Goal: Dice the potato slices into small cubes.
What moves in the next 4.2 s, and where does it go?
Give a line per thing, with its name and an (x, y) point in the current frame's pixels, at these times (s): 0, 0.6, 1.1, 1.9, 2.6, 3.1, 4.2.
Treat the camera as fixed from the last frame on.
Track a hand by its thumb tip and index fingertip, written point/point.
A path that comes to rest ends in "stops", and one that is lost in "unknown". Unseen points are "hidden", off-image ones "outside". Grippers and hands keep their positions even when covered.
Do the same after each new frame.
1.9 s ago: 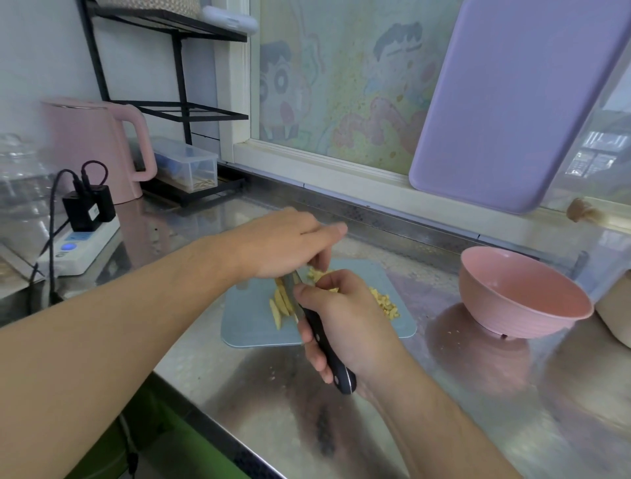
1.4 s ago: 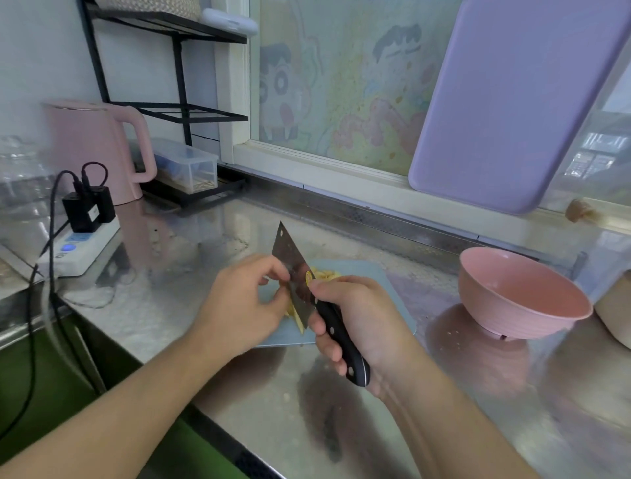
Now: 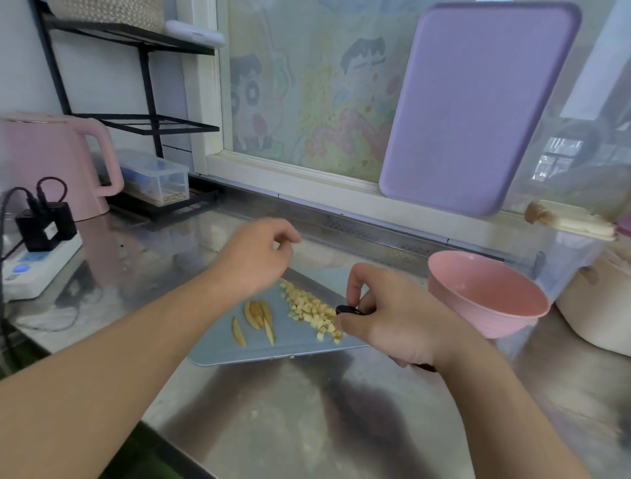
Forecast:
black-handled cleaver: (335, 304) (339, 290) (330, 288) (327, 287) (322, 291) (317, 292) (294, 297)
left hand: (283, 240)/(300, 241) (279, 330)/(276, 290) (276, 323)/(286, 302) (271, 303)/(273, 300) (225, 315)/(235, 298) (237, 305)/(236, 298) (253, 317)/(254, 311)
right hand: (340, 312)/(354, 304) (345, 289)/(362, 293) (337, 286)/(352, 291) (332, 285)/(347, 289) (328, 290)/(344, 292) (326, 289)/(340, 292) (300, 296)/(296, 295)

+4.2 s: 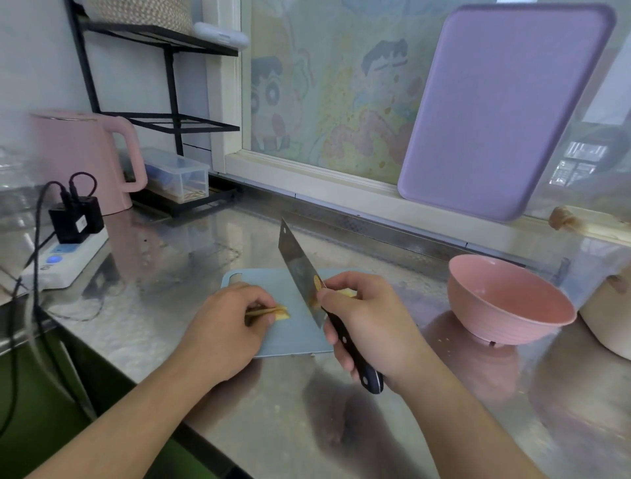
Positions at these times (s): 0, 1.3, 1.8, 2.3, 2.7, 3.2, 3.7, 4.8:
black-handled cleaver: (317, 295) (310, 306) (302, 314) (302, 308) (299, 314) (295, 310) (297, 316) (292, 314)
right hand: (324, 294)/(320, 293) (320, 297)/(323, 332) (313, 304)/(316, 338) (313, 294)/(317, 334) (308, 302)/(312, 342) (304, 296)/(310, 339) (306, 302)/(313, 346) (301, 300)/(307, 345)

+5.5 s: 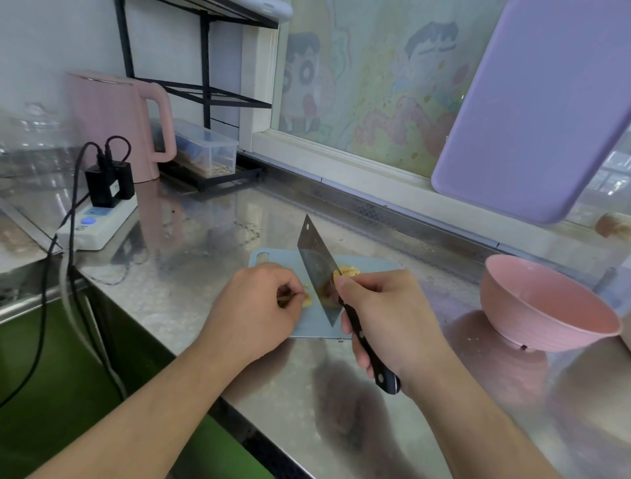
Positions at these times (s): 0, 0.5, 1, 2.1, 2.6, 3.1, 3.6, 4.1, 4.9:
black-handled cleaver: (334, 291) (329, 297) (320, 297) (325, 299) (317, 300) (328, 294) (324, 304) (321, 298) (320, 301)
left hand: (300, 294)/(303, 299) (300, 297)/(300, 300) (300, 297)/(301, 300) (296, 297)/(297, 302) (296, 300)/(298, 303) (294, 298)/(298, 300) (293, 299)/(297, 304) stops
right hand: (345, 277)/(350, 323) (338, 283)/(343, 325) (332, 284)/(335, 326) (335, 284)/(339, 330) (326, 283)/(331, 330) (338, 280)/(343, 331) (332, 288)/(332, 330) (332, 286)/(339, 334) (330, 285)/(341, 335)

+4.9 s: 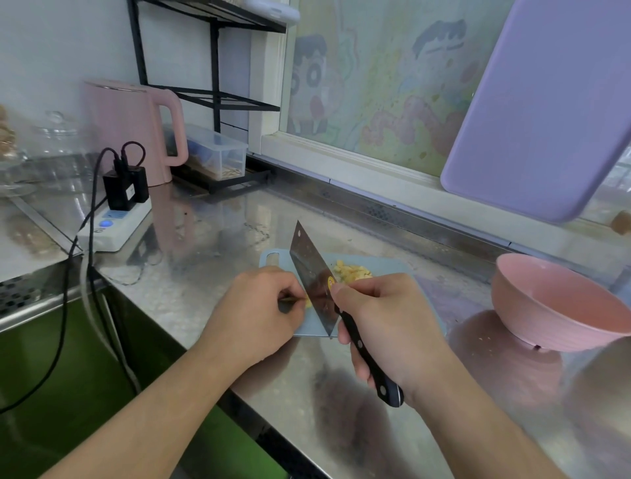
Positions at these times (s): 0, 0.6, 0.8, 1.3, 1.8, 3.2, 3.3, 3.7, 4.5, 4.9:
right hand: (340, 284)/(351, 333) (338, 289)/(339, 330) (338, 295)/(351, 336) (339, 282)/(348, 334) (333, 286)/(344, 338) (339, 285)/(347, 336) (340, 281)/(347, 335) (333, 287)/(342, 339) stops

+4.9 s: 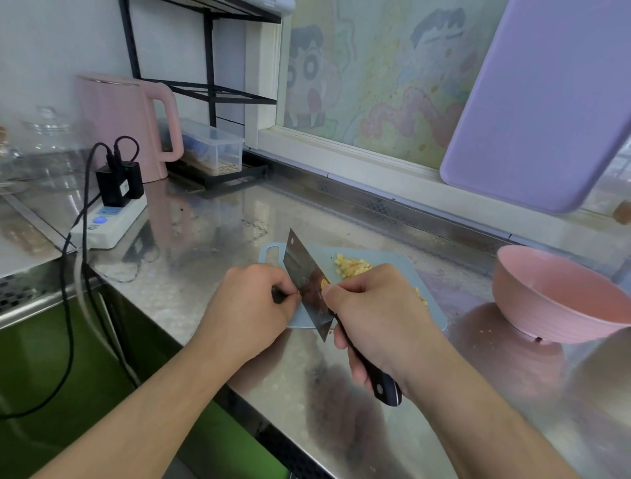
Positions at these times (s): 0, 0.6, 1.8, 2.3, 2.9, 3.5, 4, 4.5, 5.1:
left hand: (292, 292)/(297, 300) (300, 293)/(304, 298) (294, 295)/(294, 298) (294, 295)/(295, 302) (292, 294)/(295, 295) (289, 294)/(292, 297) (282, 286)/(292, 293) (265, 277)/(280, 277) (274, 281)/(282, 285)

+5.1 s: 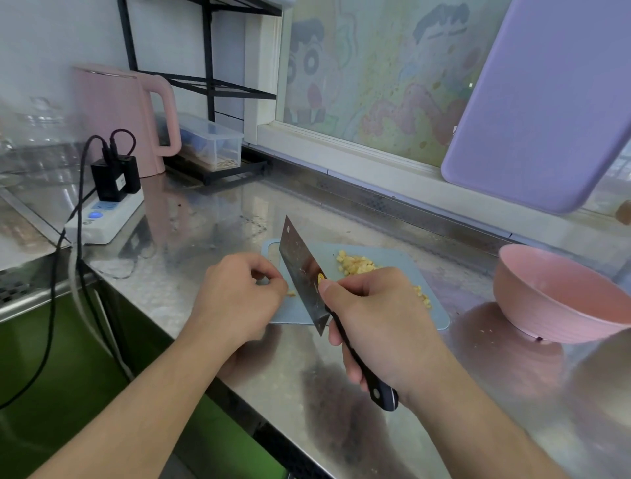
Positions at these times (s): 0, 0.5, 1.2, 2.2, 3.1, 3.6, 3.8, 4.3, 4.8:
black-handled cleaver: (320, 298) (318, 303) (327, 299) (323, 293) (349, 278) (346, 280) (346, 284) (348, 298) (349, 292)
bunch of potato slices: (291, 293) (294, 292) (298, 291) (316, 289) stops
left hand: (274, 279)/(282, 283) (284, 287)/(290, 288) (285, 286)/(291, 286) (280, 280)/(287, 285) (288, 265)/(288, 285) (298, 281)/(307, 284) (295, 275)/(307, 279) (334, 260)/(349, 281) (329, 228)/(357, 237)
right hand: (331, 283)/(343, 336) (329, 287)/(339, 333) (336, 282)/(348, 333) (335, 278)/(341, 331) (360, 263)/(366, 311) (355, 292)/(375, 306) (354, 294)/(374, 306) (358, 311)/(385, 320) (359, 305)/(392, 317)

